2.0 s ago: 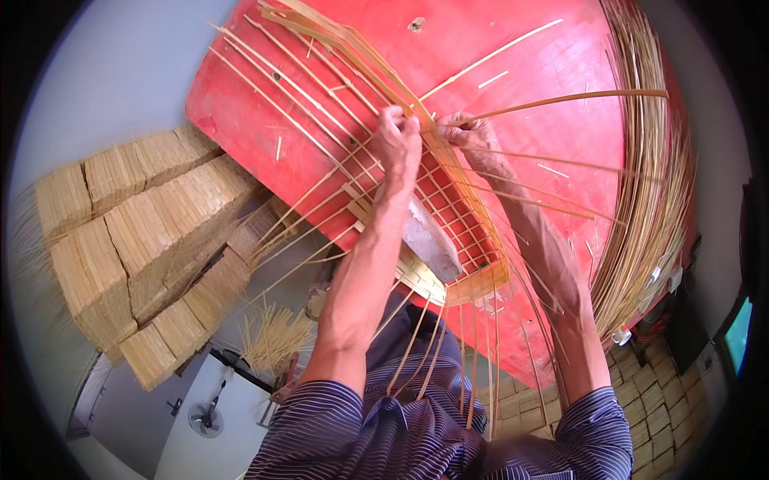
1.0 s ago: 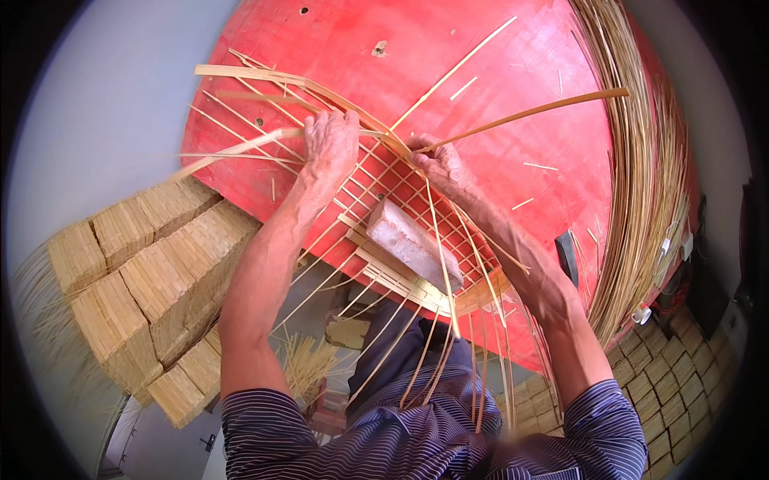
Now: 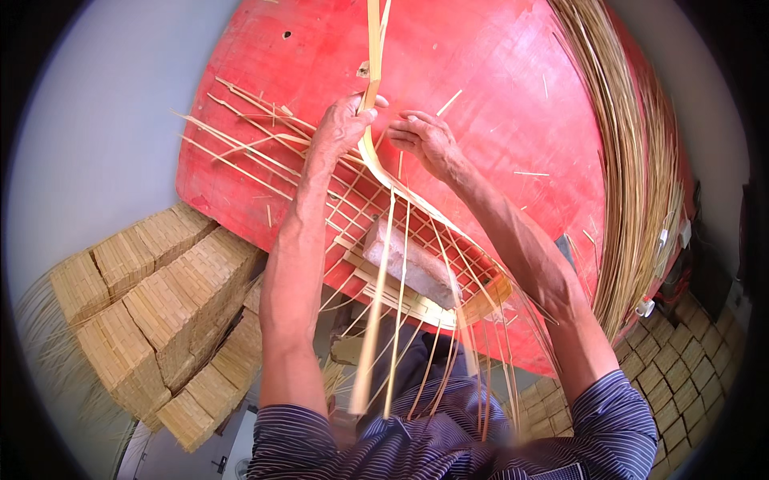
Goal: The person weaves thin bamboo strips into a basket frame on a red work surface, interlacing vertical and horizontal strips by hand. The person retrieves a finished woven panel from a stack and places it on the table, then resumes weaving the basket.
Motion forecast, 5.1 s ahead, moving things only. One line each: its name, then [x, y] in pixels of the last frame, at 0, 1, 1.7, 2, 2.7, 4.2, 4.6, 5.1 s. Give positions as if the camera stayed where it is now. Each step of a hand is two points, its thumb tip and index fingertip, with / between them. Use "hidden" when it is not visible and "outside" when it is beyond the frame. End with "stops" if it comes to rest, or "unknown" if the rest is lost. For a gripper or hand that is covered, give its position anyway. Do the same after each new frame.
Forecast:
partly woven bamboo basket frame: [399, 228] [417, 243] [429, 238] [439, 222] [446, 212] [401, 236] stops
bunch of flat bamboo weaving strips: [370, 96] [327, 127] [346, 112] [358, 98] [357, 89] [320, 118] [314, 124] [320, 111]
left hand: [374, 113]/[380, 103] [390, 169]/[368, 165] [403, 157]/[381, 154] [403, 151]/[395, 147] [411, 159]/[405, 143] [360, 124]/[365, 119] [362, 144]/[362, 137] [347, 120]/[341, 109]
right hand: [409, 116]/[398, 113] [378, 146]/[372, 144] [453, 113]/[443, 108] [501, 86]/[501, 85] [440, 95]/[454, 107] [397, 142]/[399, 148] [394, 143]/[392, 147] [389, 150]/[392, 157]

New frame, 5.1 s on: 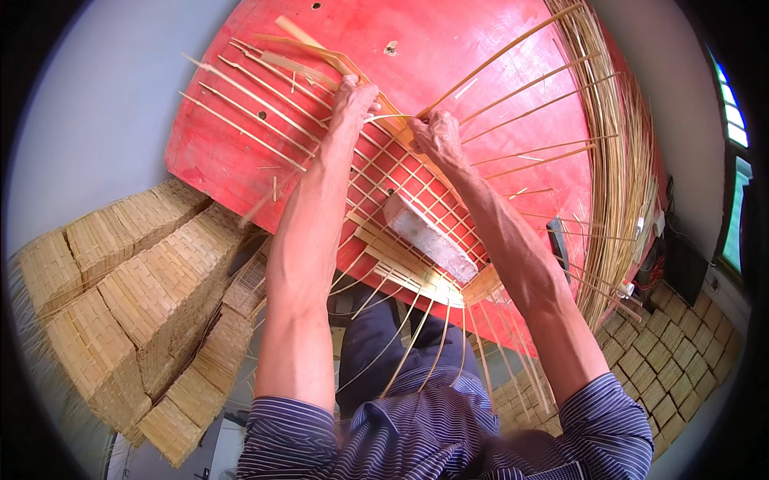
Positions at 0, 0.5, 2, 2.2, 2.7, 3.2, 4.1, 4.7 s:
bunch of flat bamboo weaving strips: [346, 77] [337, 74] [364, 114] [359, 110] [348, 112] [348, 107] [348, 117] [329, 91]
left hand: [371, 90]/[361, 80] [359, 88]/[358, 89] [401, 146]/[396, 115] [399, 151]/[387, 112] [391, 147]/[382, 112] [398, 146]/[392, 115] [387, 134]/[385, 142] [372, 116]/[355, 98]
right hand: [414, 120]/[415, 127] [409, 123]/[412, 131] [409, 132]/[402, 127] [408, 131]/[400, 124] [400, 130]/[391, 120] [411, 129]/[403, 124] [412, 112]/[409, 114] [413, 114]/[408, 117]

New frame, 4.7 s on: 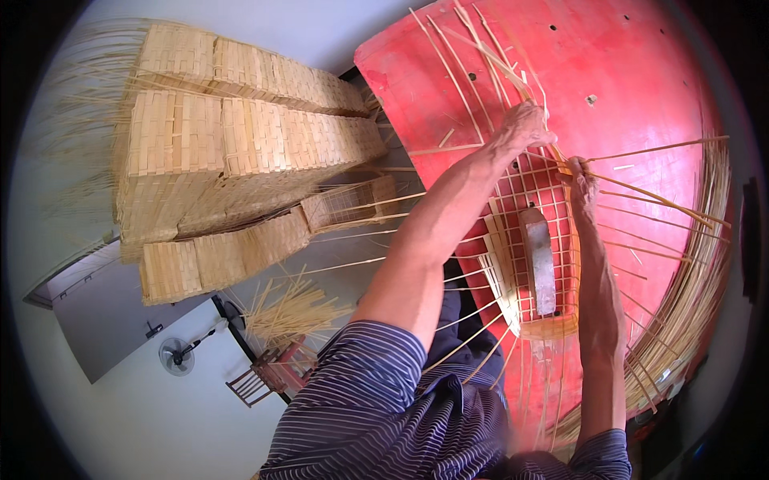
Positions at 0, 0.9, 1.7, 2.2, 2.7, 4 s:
bunch of flat bamboo weaving strips: [523, 98] [498, 104] [515, 101] [522, 94] [521, 97] [503, 127]
left hand: [547, 140]/[539, 118] [502, 135]/[503, 132] [544, 123]/[525, 112] [534, 121]/[532, 108] [536, 122]/[521, 110] [526, 157]/[528, 155]
right hand: [575, 159]/[568, 159] [561, 155]/[555, 154] [558, 159]/[553, 161] stops

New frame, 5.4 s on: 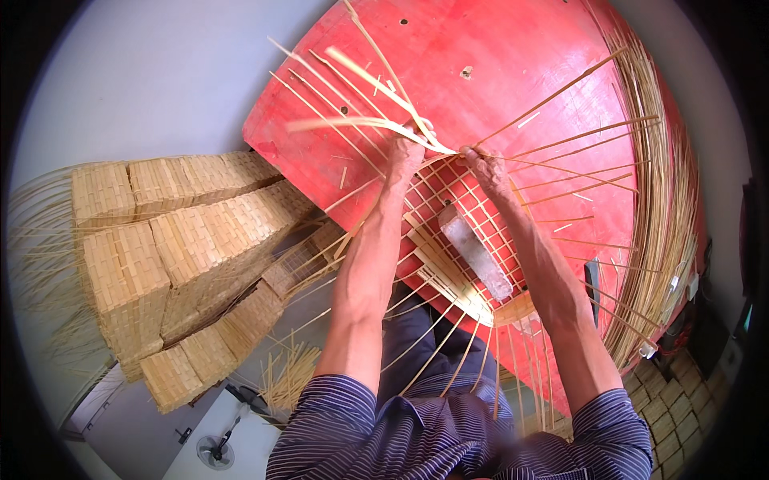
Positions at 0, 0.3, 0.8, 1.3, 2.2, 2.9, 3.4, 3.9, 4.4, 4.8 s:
partly woven bamboo basket frame: [463, 222] [460, 223] [465, 223] [466, 229] [465, 238] stops
bunch of flat bamboo weaving strips: [390, 125] [384, 142] [392, 143] [409, 161] [411, 158] [394, 158] [376, 166] [409, 189] [373, 162] [388, 180]
left hand: [423, 132]/[426, 128] [416, 143]/[420, 142] [430, 152]/[428, 150] [436, 183]/[431, 158] [430, 176]/[439, 151] [429, 171]/[434, 154] [415, 165]/[417, 149] [419, 189]/[409, 187] [385, 156]/[388, 162] [403, 183]/[392, 180]
right hand: [464, 150]/[459, 151] [466, 151]/[460, 151] [466, 150]/[462, 153] [455, 153]/[453, 153] [450, 151]/[450, 147] [441, 157]/[444, 156] [445, 153]/[449, 159] stops

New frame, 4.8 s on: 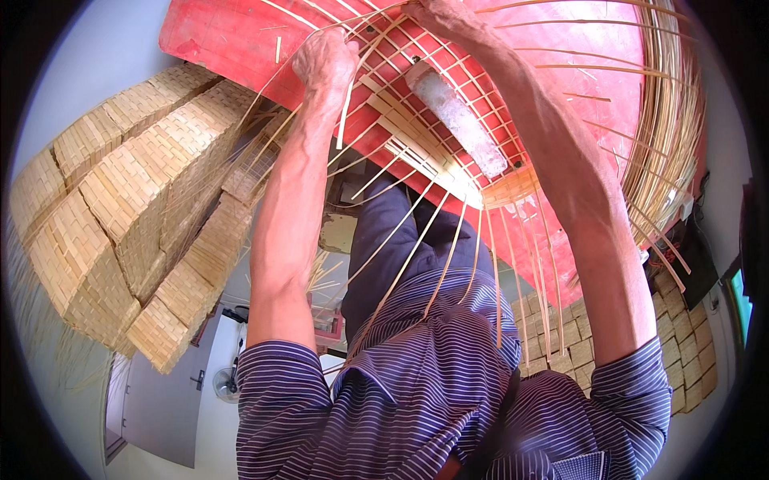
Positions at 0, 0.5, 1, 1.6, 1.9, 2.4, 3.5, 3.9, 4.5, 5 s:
bunch of flat bamboo weaving strips: [336, 42] [350, 52] [327, 32] [321, 2] outside [323, 12] [340, 31] [315, 50] [308, 57] [295, 68]
left hand: [354, 41]/[341, 40] [375, 44]/[363, 53] [330, 11]/[322, 22] outside outside [370, 4]/outside [357, 10]/[352, 33] [373, 11]/[374, 8] outside/[392, 1] outside

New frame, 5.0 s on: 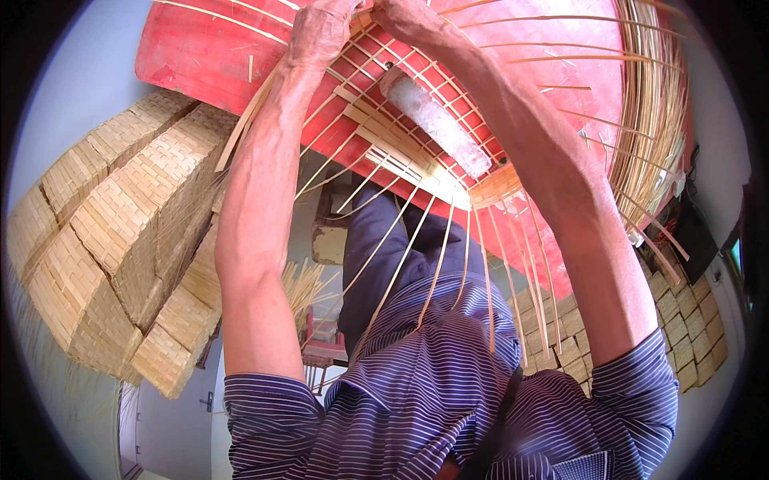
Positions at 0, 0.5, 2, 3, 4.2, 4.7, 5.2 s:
left hand: [355, 5]/[361, 5] [333, 36]/[327, 18] [339, 20]/[337, 23] [341, 23]/[343, 23] [344, 20]/[342, 26] [348, 25]/[344, 25] [344, 17]/[345, 25]
right hand: [377, 13]/[382, 13] [377, 13]/[382, 13] [389, 20]/[391, 7] [379, 5]/[381, 6] [382, 29]/[391, 24] [360, 21]/[373, 18] [348, 12]/[369, 17]

